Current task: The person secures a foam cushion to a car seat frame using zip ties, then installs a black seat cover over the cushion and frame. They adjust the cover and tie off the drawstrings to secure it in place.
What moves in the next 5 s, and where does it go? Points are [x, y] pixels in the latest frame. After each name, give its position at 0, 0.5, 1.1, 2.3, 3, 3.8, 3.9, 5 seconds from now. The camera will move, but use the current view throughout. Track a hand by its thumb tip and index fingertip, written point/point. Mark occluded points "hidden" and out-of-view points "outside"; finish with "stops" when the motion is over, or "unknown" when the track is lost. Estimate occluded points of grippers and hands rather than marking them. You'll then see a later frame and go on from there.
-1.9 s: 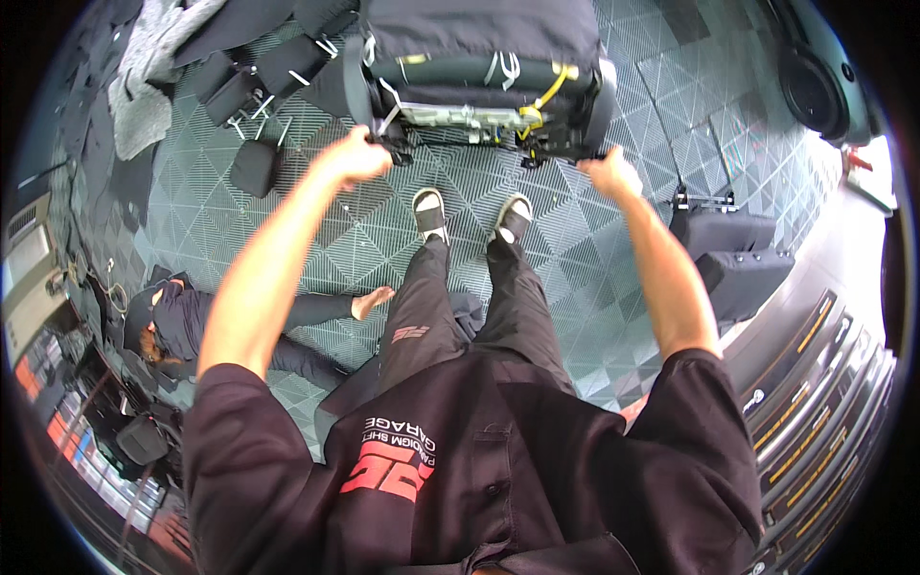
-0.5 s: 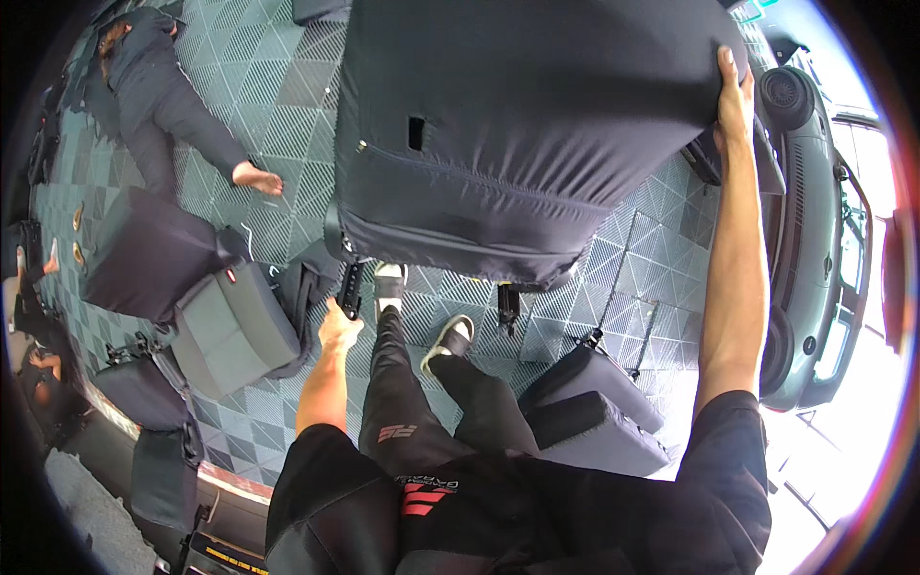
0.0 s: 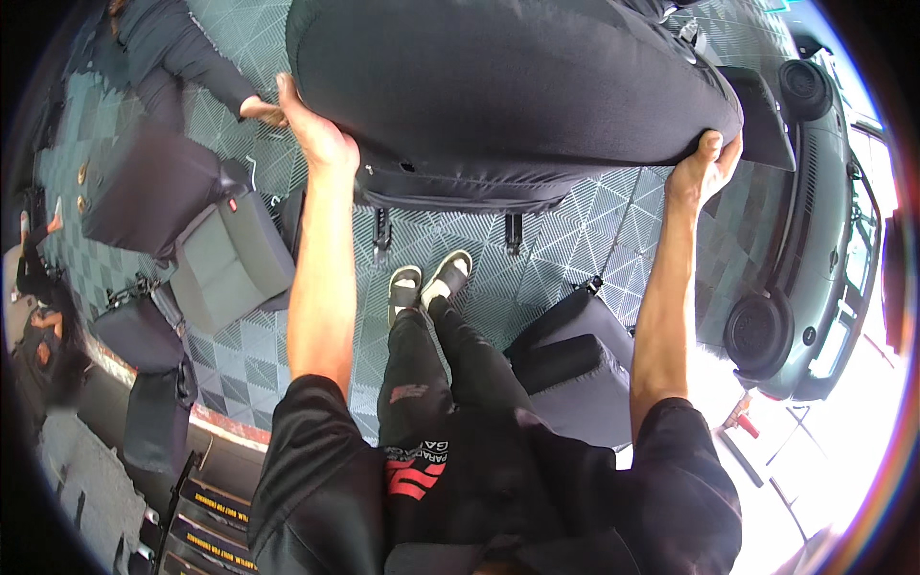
car seat with black cover: [503, 101] [486, 207] [479, 187] [479, 187] [461, 177] [449, 205] [459, 207] [466, 202]
left hand: [275, 91]/[304, 64] [316, 236]/[343, 215] [254, 321]/[258, 334] [393, 111]/[384, 140] [355, 114]/[346, 135] [471, 181]/[481, 215] [477, 189]/[501, 220] [490, 177]/[504, 207]
right hand: [717, 120]/[733, 109] [662, 300]/[657, 263] [624, 351]/[622, 346] [572, 102]/[560, 120] [554, 103]/[550, 114] [493, 47]/[498, 53] [468, 49]/[477, 49] [498, 50]/[506, 56]

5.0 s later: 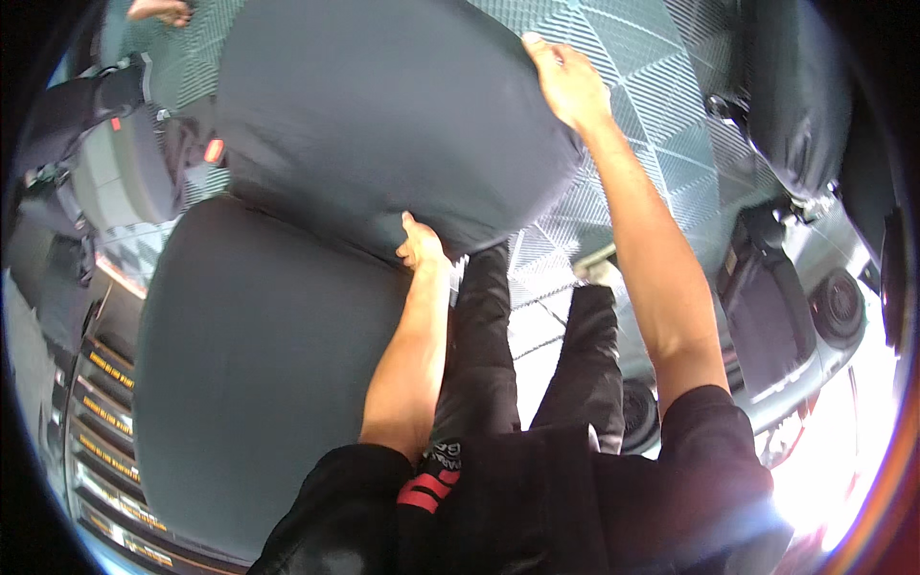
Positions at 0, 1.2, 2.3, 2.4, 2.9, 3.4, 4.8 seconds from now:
car seat with black cover: [331, 252] [272, 261] [321, 234] [327, 239] [342, 223] [353, 210] [347, 189]
left hand: [396, 209]/[401, 244] [295, 138]/[242, 180] [385, 162]/[350, 191] [381, 161]/[345, 192] [405, 228]/[388, 253] [444, 204]/[448, 201] [465, 19]/[450, 24]
right hand: [527, 36]/[549, 43] outside [518, 24]/[534, 45] [513, 18]/[528, 44] [580, 131]/[552, 113] [536, 169]/[495, 168] [511, 114]/[492, 109]

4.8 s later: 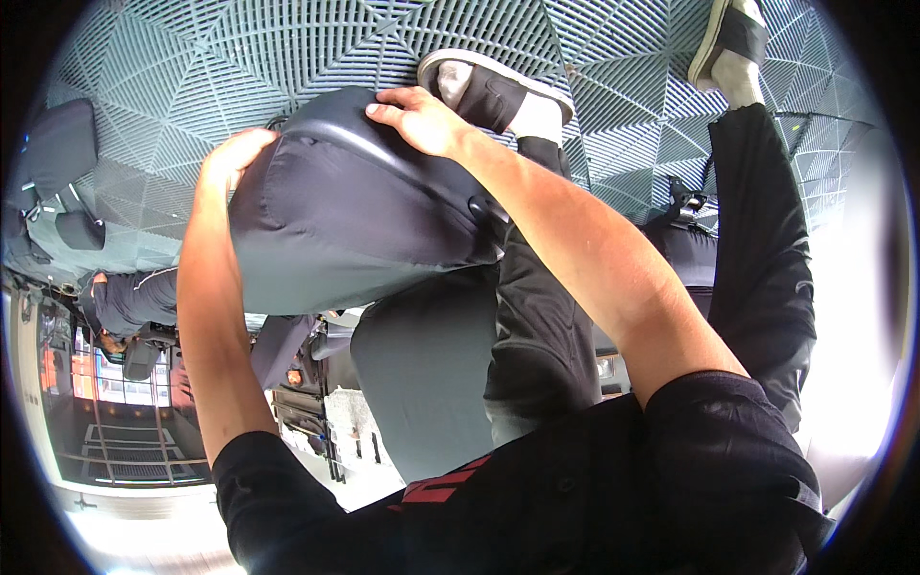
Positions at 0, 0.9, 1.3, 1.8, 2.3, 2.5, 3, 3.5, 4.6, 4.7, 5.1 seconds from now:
car seat with black cover: [395, 273] [410, 320] [422, 317] [429, 321] [431, 323] [432, 320] [427, 316] [424, 323] [465, 366] [463, 367] [456, 373]
left hand: [272, 139]/[281, 145] [470, 269]/[481, 256] [476, 238]/[484, 221] [485, 220]/[491, 213] [494, 223]/[503, 207] [498, 226]/[500, 211] [481, 228]/[496, 208] [514, 219]/[513, 232] [527, 214]/[493, 216] [528, 213]/[493, 216] [529, 202]/[477, 213]
right hand: [366, 115]/[380, 99] [534, 194]/[521, 189] [465, 202]/[467, 196] [473, 206]/[475, 192] [488, 221]/[488, 208] [484, 212]/[484, 202] [478, 211]/[477, 163] [481, 209]/[464, 154] [500, 212]/[491, 197] [501, 214]/[493, 198] [497, 198]/[492, 187]

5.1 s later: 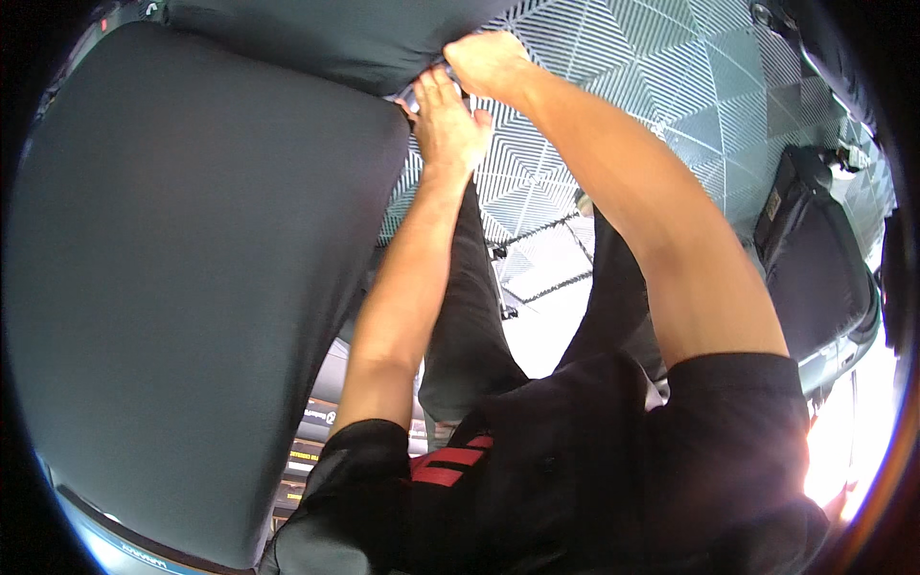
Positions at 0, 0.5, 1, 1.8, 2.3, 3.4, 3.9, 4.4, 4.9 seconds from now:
car seat with black cover: [216, 187] [207, 142] [249, 79] [225, 106] [213, 89] [213, 66] stops
left hand: [480, 109]/[439, 67] [488, 84]/[455, 78] [465, 81]/[426, 61] outside outside/[279, 4] [495, 182]/[480, 184] [469, 441]/[458, 425] [605, 447]/[601, 427] [693, 429]/[696, 417]
right hand: [473, 78]/[470, 71] [482, 73]/[481, 73] [466, 42]/[464, 26] [539, 39]/[542, 36] outside [630, 228]/[632, 209] [686, 357]/[682, 347] [845, 319]/[842, 301] [860, 302]/[859, 282]

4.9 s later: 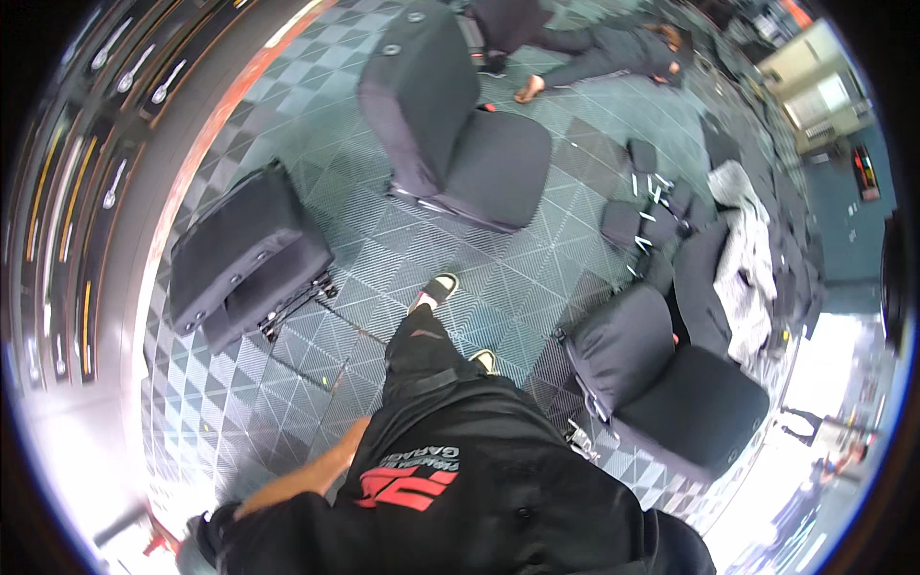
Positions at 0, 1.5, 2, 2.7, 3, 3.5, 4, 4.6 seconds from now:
car seat with grey cushion and black backrest: [500, 26] [500, 26] [500, 26] [500, 26] [500, 26] [475, 27] [480, 53] [459, 29]
left hand: [386, 432]/[391, 429] [221, 291]/[225, 297] [209, 156]/[213, 163] [286, 5]/[287, 10] [332, 4]/[330, 10] [472, 1]/[467, 13] [476, 8]/[472, 18] outside/[432, 8]
right hand: [558, 438]/[558, 435] [488, 170]/[489, 174] [489, 49]/[495, 69] [492, 26]/[515, 37] [520, 14]/[540, 19] outside unknown

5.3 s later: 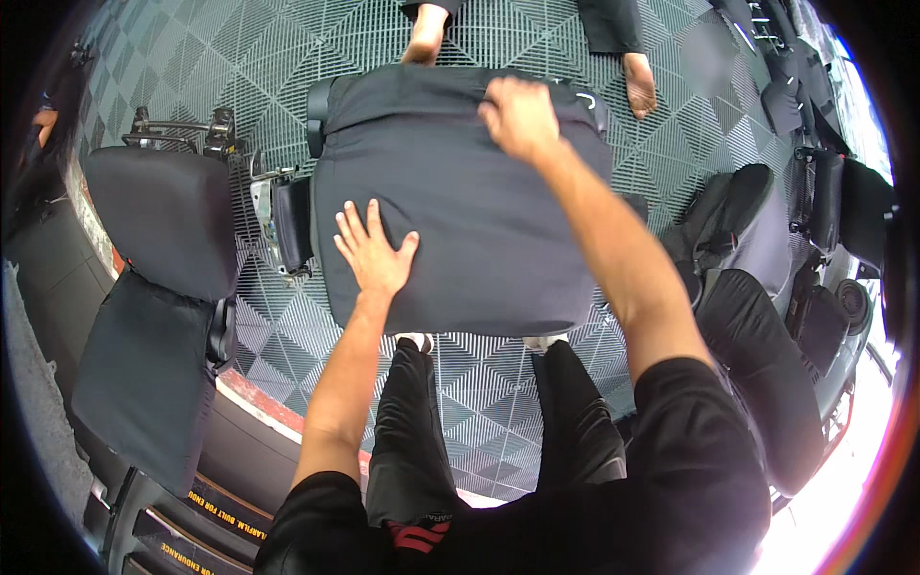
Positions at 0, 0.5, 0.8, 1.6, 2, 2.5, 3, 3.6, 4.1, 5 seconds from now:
car seat with grey cushion and black backrest: [460, 204] [462, 208] [464, 207] [486, 422] [500, 546] [459, 486] [455, 422] [449, 417] stops
white drawstring: [586, 101] [586, 101] [586, 101] [586, 101] [586, 101] [586, 101] [586, 101] [506, 301] [499, 359] [533, 385]
left hand: [411, 234]/[370, 200] [320, 257]/[317, 262] [314, 236]/[335, 237] [366, 535]/[343, 505] outside [380, 538]/[376, 533] [387, 470]/[381, 468] [428, 386]/[418, 390] [467, 395]/[454, 393] [549, 484]/[541, 477]
right hand: [488, 124]/[496, 109] [616, 183]/[613, 184] [619, 161]/[588, 168] [718, 279]/[685, 265] [661, 435]/[636, 423] [543, 424]/[543, 406] [541, 388]/[542, 372] [486, 362]/[493, 353] [513, 427]/[515, 425] [500, 387]/[504, 397]

